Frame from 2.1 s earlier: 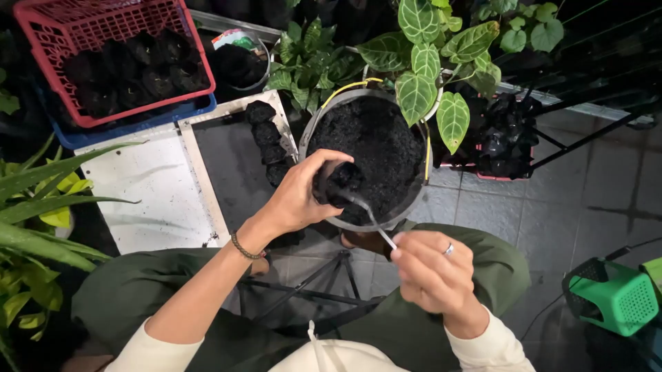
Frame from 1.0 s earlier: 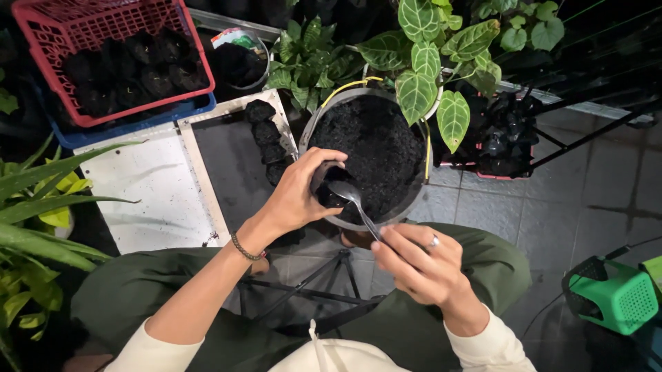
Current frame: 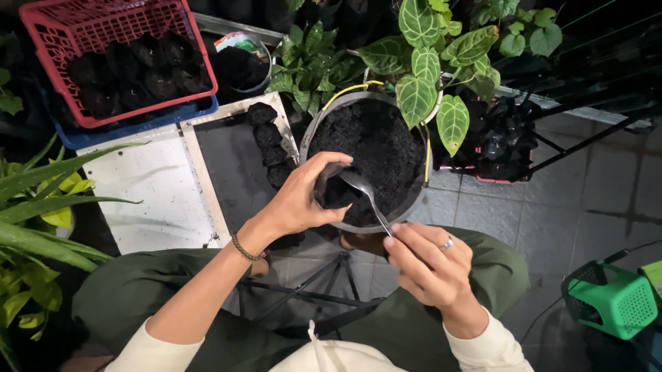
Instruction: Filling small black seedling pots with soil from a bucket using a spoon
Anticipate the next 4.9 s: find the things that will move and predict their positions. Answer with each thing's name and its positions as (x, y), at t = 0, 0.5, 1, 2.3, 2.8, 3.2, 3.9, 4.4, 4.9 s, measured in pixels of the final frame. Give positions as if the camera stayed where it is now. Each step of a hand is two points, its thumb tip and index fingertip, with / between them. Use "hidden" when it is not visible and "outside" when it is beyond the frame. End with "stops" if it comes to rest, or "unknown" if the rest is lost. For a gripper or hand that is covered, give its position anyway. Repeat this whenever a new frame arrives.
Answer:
metal spoon: (372, 202) (420, 171) hidden (394, 200) (367, 204) (361, 217) (362, 216) (360, 207) (357, 224)
small black seedling bag pot: (335, 187) (330, 182) (326, 175) (336, 188) stops
left hand: (343, 211)/(349, 163) (348, 200)/(335, 160) (344, 192)/(342, 147) (347, 207)/(346, 168) (346, 206)/(348, 168) (336, 211)/(346, 166) (334, 215)/(346, 151) (342, 210)/(336, 172) (339, 211)/(343, 167)
right hand: (393, 246)/(389, 239) (483, 196)/(460, 183) (383, 175)/(379, 172) (432, 202)/(414, 206) (392, 250)/(385, 238) (394, 264)/(390, 254) (386, 259)/(384, 255) (384, 247)/(380, 243) (383, 262)/(381, 260)

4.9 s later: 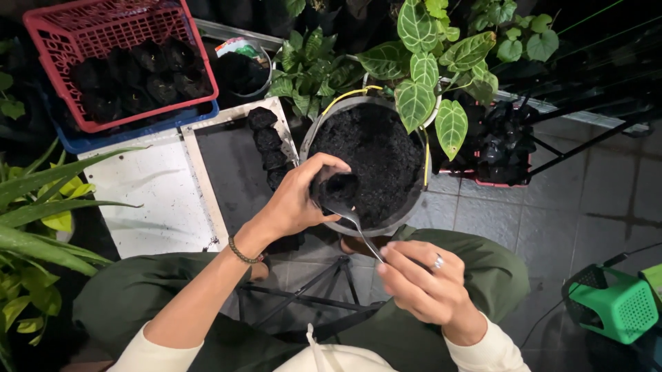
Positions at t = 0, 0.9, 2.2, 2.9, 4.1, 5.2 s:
metal spoon: (359, 228) (368, 195) hidden hidden hidden hidden
small black seedling bag pot: (334, 189) (327, 175) (370, 199) (395, 202) (371, 210) (367, 208)
left hand: (340, 215)/(344, 171) (340, 200)/(340, 151) (381, 217)/(379, 169) (354, 208)/(335, 203) (382, 225)/(377, 178) (381, 218)/(371, 167)
right hand: (385, 266)/(383, 265) (388, 197)/(381, 193) (338, 215)/(373, 173) (366, 208)/(401, 172) (334, 223)/(365, 186) (340, 215)/(367, 184)

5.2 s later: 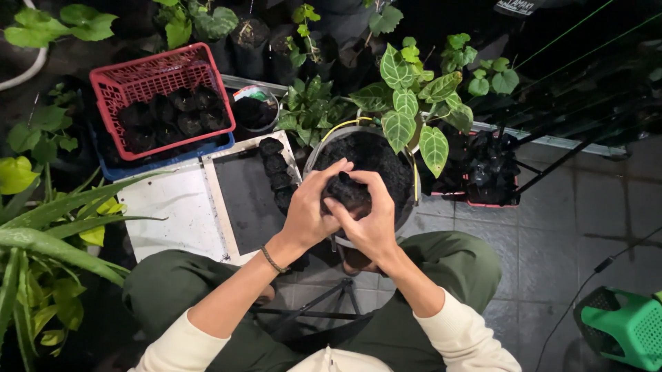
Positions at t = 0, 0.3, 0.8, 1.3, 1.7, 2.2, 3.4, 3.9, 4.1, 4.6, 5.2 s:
small black seedling bag pot: (346, 194) (347, 193) (352, 197) (334, 199) (303, 198) (256, 203) (275, 212) stops
left hand: (359, 204)/(347, 158) (357, 203)/(343, 154) (360, 215)/(350, 160) (332, 215)/(328, 175) (305, 218)/(307, 174) (267, 217)/(265, 190) (279, 224)/(269, 206) (279, 225)/(269, 205) (277, 218)/(260, 207) (226, 228)/(228, 213) (224, 228)/(221, 210)
right hand: (325, 202)/(346, 176) (324, 207)/(349, 175) (333, 208)/(349, 171) (318, 218)/(335, 172) (313, 211)/(310, 175) (302, 211)/(301, 178) (311, 223)/(305, 197) (315, 223)/(308, 199) (317, 221)/(311, 197) (286, 267)/(288, 264) (316, 252)/(323, 254)

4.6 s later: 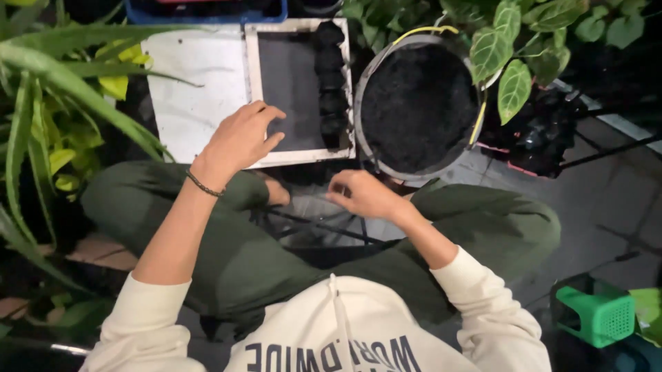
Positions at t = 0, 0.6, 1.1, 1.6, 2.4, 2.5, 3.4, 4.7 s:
small black seedling bag pot: hidden hidden (335, 187) (356, 165) (412, 143) (412, 143) (421, 145) (423, 144)
left hand: (277, 136)/(280, 119) (273, 136)/(272, 112) (275, 138)/(272, 113) (351, 140)/(353, 136) (411, 145)/(410, 142) (412, 145)/(405, 143) (413, 151)/(420, 129) (398, 119)/(409, 118)
right hand: (330, 197)/(332, 193) (338, 180)/(343, 184) (340, 182)/(348, 184) (370, 181)/(373, 179) (409, 153)/(418, 139) (416, 149)/(419, 141) (431, 148)/(436, 130) (441, 160)/(448, 170)

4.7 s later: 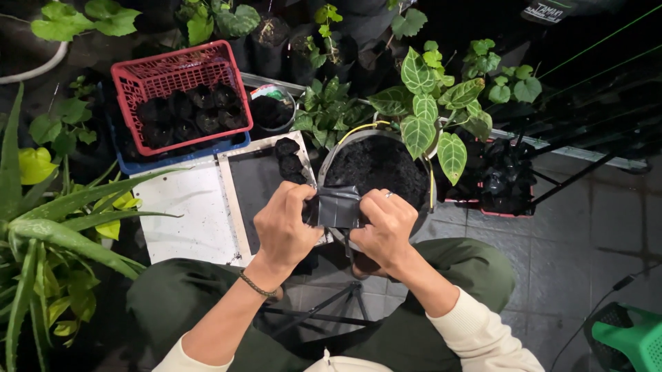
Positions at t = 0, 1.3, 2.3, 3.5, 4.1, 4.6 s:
small black seedling bag pot: (337, 207) (336, 195) (336, 204) (345, 197) (348, 191) (349, 200)
left hand: (313, 193)/(315, 191) (325, 204)/(323, 212) (313, 198)/(314, 200) (314, 193)/(317, 188) (316, 195)/(318, 193) (320, 202)/(324, 197)
right hand: (359, 215)/(365, 222) (352, 200)/(357, 194) (361, 207)/(348, 194) (375, 183)/(374, 181) (336, 212)/(338, 208) (345, 205)/(341, 207)

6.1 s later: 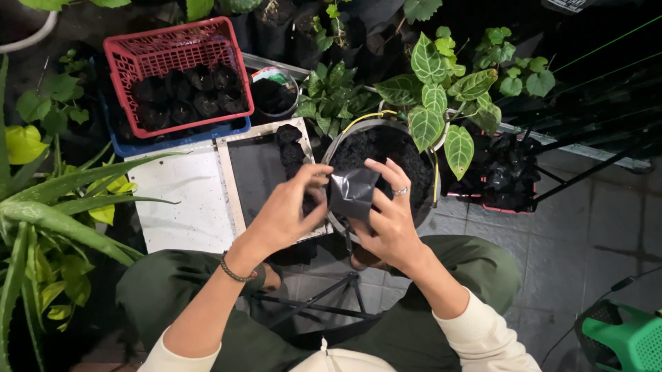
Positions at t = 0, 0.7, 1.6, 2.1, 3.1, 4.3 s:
metal spoon: (349, 240) hidden hidden hidden hidden (339, 226)
small black seedling bag pot: (352, 193) (331, 203) (331, 203) (335, 204) (337, 205) (320, 199)
left hand: (326, 206)/(331, 169) (332, 217)/(339, 170) (330, 234)/(337, 182) (330, 229)/(341, 174) (339, 228)/(345, 179) (333, 219)/(335, 176)
right hand: (343, 206)/(343, 204) (325, 225)/(336, 220) (331, 226)/(334, 221) (320, 231)/(348, 223) (321, 242)/(346, 221) (348, 247)/(346, 242)

